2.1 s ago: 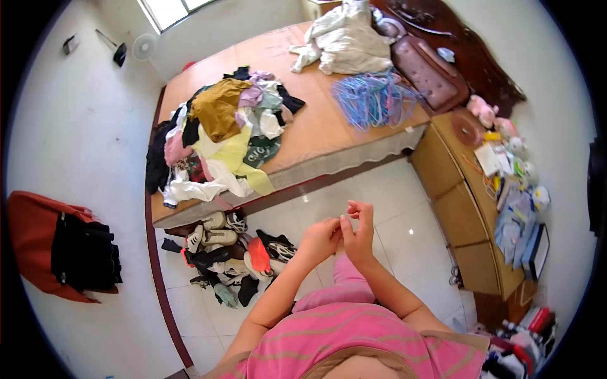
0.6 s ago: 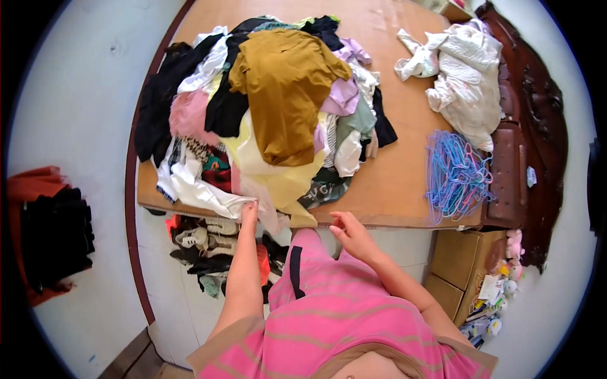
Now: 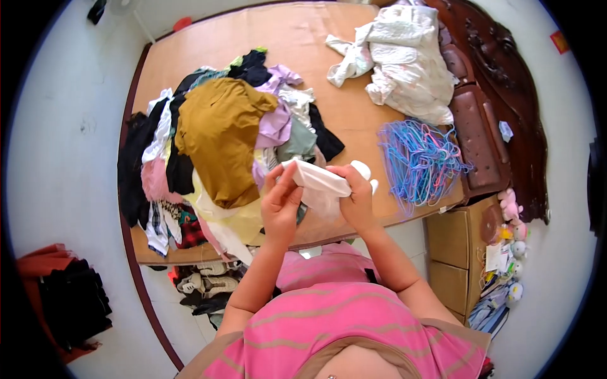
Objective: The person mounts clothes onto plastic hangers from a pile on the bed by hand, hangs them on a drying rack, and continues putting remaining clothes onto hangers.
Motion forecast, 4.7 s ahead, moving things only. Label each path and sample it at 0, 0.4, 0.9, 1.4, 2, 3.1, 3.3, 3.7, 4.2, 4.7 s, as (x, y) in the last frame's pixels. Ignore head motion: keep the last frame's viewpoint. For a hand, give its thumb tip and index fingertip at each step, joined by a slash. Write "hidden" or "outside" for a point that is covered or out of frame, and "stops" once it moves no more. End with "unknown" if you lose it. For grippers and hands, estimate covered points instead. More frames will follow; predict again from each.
white top: (322, 186) (406, 170) (399, 178) (375, 178) (381, 173) (348, 176) (352, 169) (351, 147) (334, 154) (380, 109)
light blue plastic hanger: hidden hidden hidden hidden (392, 164) (374, 184) (387, 160) (387, 182) (380, 168) (405, 153)
left hand: (302, 190)/(295, 164) (379, 166)/(380, 163) (404, 155)/(400, 153) (373, 174)/(364, 172) (374, 159)/(370, 162) (344, 160)/(341, 162) (340, 149)/(339, 150) (329, 119)/(330, 119) (312, 116)/(312, 116) (333, 152)/(329, 137)
right hand: (336, 181)/(332, 166) (404, 175)/(405, 162) (393, 166)/(394, 161) (401, 192)/(402, 189) (398, 177)/(397, 176) (378, 195)/(376, 191) (395, 180)/(396, 174) (405, 186)/(409, 156) (410, 177)/(400, 176) (431, 115)/(416, 111)

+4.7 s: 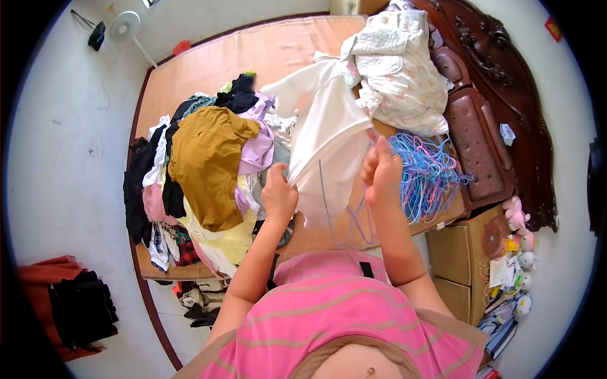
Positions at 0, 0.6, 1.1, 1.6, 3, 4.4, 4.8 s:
white top: (324, 137) (329, 183) (331, 192) (294, 84) (304, 126) stops
mustard yellow shirt: (209, 163) (209, 163) (209, 163) (209, 163) (220, 153) (295, 214) (296, 213)
light blue plastic hanger: (346, 185) (345, 187) (361, 140) (320, 106) (313, 163) stops
purple plastic hanger: (358, 218) (358, 218) (358, 218) (358, 218) (289, 174) (410, 209) (345, 238)
left hand: (291, 182)/(285, 168) (293, 189)/(275, 161) (258, 202)/(253, 201) (237, 191)/(236, 189) (263, 177)/(265, 180) (273, 178)/(285, 181) (276, 181)/(284, 182)
right hand: (384, 137)/(367, 134) (341, 178)/(337, 178) (353, 137)/(352, 135) (306, 90)/(296, 83) (294, 193)/(294, 190) (404, 226)/(400, 223) (366, 264)/(361, 245)

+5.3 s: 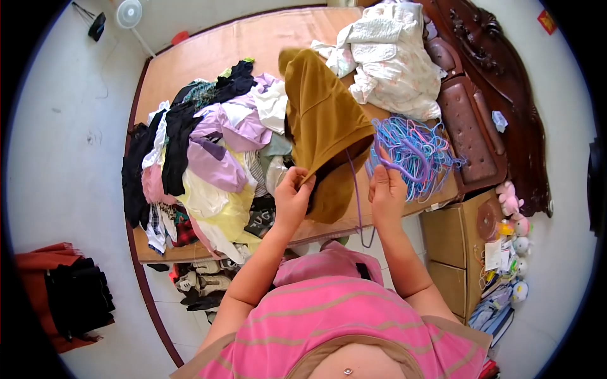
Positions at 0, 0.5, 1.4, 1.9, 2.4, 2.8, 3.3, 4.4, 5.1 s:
mustard yellow shirt: (322, 128) (355, 121) (340, 189) (340, 146) (299, 57) (294, 99) stops
black top: (178, 147) (178, 147) (178, 147) (178, 147) (178, 147) (172, 127) (202, 125) (362, 154) (366, 157)
purple plastic hanger: (368, 175) (370, 158) (388, 175) (363, 86) (296, 67) (281, 137) (281, 146) stops
left hand: (312, 178)/(309, 176) (313, 205)/(309, 196) (278, 162)/(266, 138) (237, 173)/(235, 169) (189, 167)/(181, 159) (185, 152)/(182, 153) (224, 127)/(229, 132) (348, 155)/(351, 157) (287, 153)/(291, 145)
right hand: (379, 165)/(371, 156) (392, 116)/(387, 126) (382, 171)/(377, 169) (365, 83)/(365, 83) (296, 59)/(285, 54) (285, 143)/(283, 132) (249, 159)/(246, 148) (368, 156)/(352, 161) (370, 169)/(371, 170)

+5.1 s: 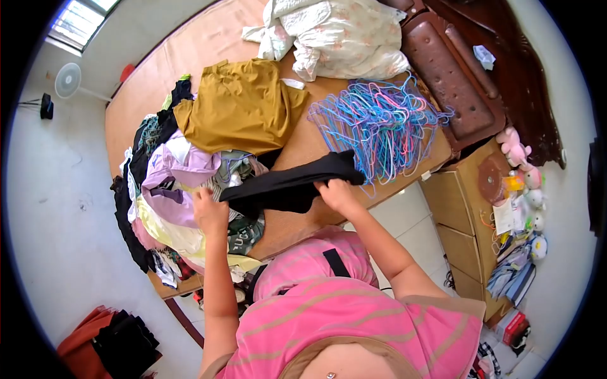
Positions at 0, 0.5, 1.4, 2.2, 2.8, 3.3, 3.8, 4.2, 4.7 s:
black top: (289, 187) (266, 196) (263, 194) (242, 171) (279, 145) (282, 183) (277, 179) (261, 157) (282, 167)
blue hanger with metal hook: hidden (348, 158) (342, 156) (250, 201) (274, 129) (284, 177) (274, 170) (251, 163) (274, 154)
left hand: (214, 200)/(213, 192) (248, 203)/(248, 201) (231, 189)/(241, 192) (206, 189)/(201, 176) (242, 211)/(242, 197) (211, 178)/(206, 167) (200, 175)/(195, 171) (277, 204)/(271, 189) (296, 228)/(287, 221)
right hand: (314, 181)/(320, 178) (352, 158)/(353, 156) (339, 165)/(346, 151) (247, 185)/(251, 179) (266, 130)/(268, 121) (275, 162)/(276, 163) (283, 164)/(281, 162) (261, 153)/(259, 155) (273, 138)/(274, 132)

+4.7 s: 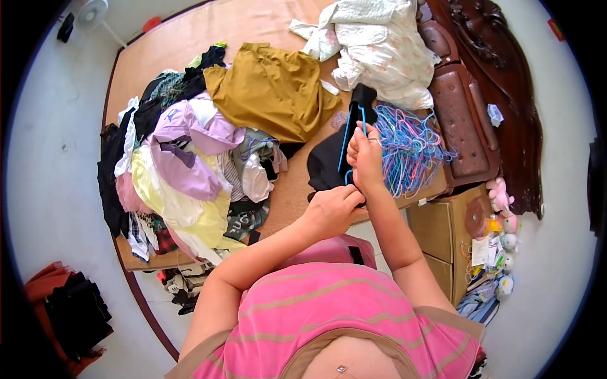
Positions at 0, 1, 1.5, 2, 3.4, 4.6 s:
white top: hidden hidden hidden hidden (256, 273) outside
mustard yellow shirt: (271, 91) (271, 91) (271, 91) (271, 91) (235, 163) (406, 349)
black top: (340, 156) (296, 43) (273, 98) (273, 98) (270, 159) (440, 378)
light blue plastic hanger: hidden (252, 123) (270, 142) (281, 154) (225, 199) outside
purple plastic hanger: (254, 144) (254, 144) (254, 144) (254, 144) (212, 140) outside
blue hanger with metal hook: (353, 140) (288, 61) (269, 142) (275, 142) (263, 207) outside
left hand: (362, 211)/(358, 202) (276, 195)/(275, 191) (270, 207)/(268, 203) (272, 201)/(270, 196) (246, 206)/(236, 194) outside
right hand: (359, 127)/(358, 122) (295, 75)/(295, 65) (280, 144)/(277, 141) (286, 144)/(283, 141) (234, 229)/(224, 196) outside

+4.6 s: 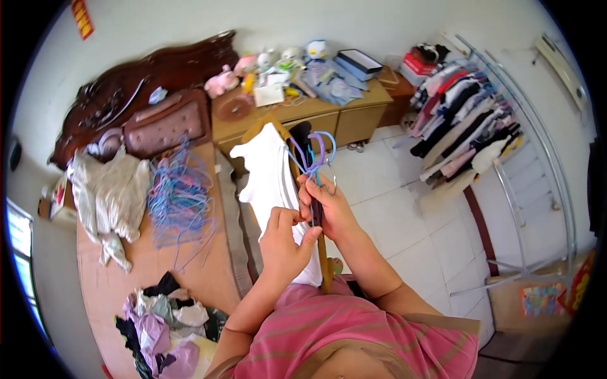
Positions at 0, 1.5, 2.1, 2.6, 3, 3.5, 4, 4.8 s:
white top: (272, 189) (501, 158) (524, 138) (524, 140) (523, 142) (525, 142) (526, 141) (518, 144)
mustard yellow shirt: (302, 189) (487, 174) (517, 147) (512, 157) (509, 157) (512, 157) stops
black top: (303, 142) (513, 157) (532, 141) (535, 144) stops
light blue plastic hanger: (311, 166) (510, 165) (528, 140) (527, 138) (526, 139) (527, 137) (530, 136) (523, 137)
purple plastic hanger: (310, 159) (519, 155) (537, 132) (535, 135) (533, 136) (535, 135) (538, 135) (532, 138)
blue hanger with metal hook: (321, 180) (524, 154) (539, 134) (540, 136) (535, 141) stops
left hand: (316, 224)/(298, 220) (501, 162)/(498, 160) (525, 142)/(523, 140) (523, 144)/(522, 143) (524, 145)/(521, 145) (526, 144)/(523, 143) (524, 142)/(522, 142) (517, 145)/(515, 145)
right hand: (311, 179)/(300, 180) (520, 158)/(515, 158) (536, 135)/(530, 135) (532, 137)/(527, 140) (529, 139)/(523, 141) (531, 138)/(526, 147) (534, 138)/(530, 144) (529, 141)/(523, 145)

